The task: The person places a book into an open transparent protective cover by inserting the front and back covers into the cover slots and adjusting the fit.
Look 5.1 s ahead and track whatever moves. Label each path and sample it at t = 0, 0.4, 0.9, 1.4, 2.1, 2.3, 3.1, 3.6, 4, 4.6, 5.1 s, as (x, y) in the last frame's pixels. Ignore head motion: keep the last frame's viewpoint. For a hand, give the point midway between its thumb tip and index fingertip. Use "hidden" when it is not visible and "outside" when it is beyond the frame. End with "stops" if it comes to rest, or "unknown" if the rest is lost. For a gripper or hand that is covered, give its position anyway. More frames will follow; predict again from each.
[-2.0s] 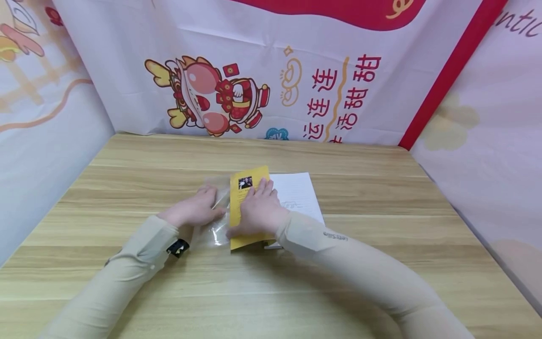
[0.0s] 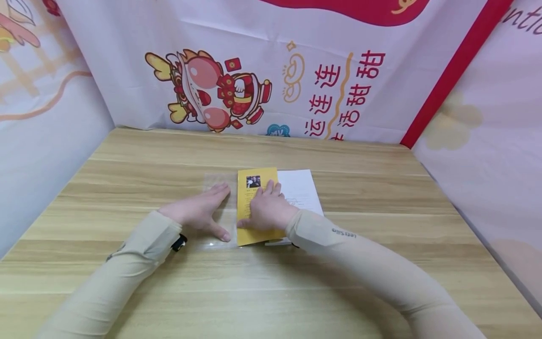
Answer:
right hand: (246, 205) (246, 206) (244, 204) (246, 213) (245, 216) stops

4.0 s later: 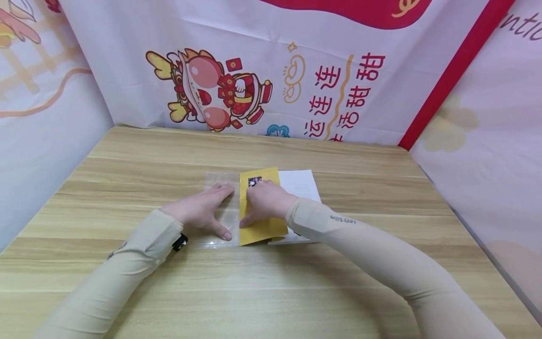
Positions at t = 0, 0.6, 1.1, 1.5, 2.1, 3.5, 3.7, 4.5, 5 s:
right hand: (244, 217) (244, 218) (243, 218) (241, 216) (245, 210) (245, 218) (245, 219) (269, 185) (269, 193)

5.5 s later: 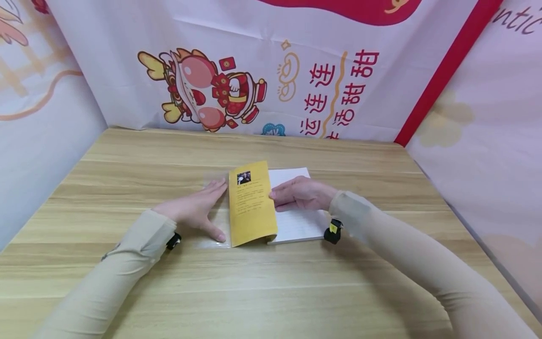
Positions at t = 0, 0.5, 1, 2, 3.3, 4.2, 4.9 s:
right hand: (265, 196) (265, 207) (263, 208) (263, 202) stops

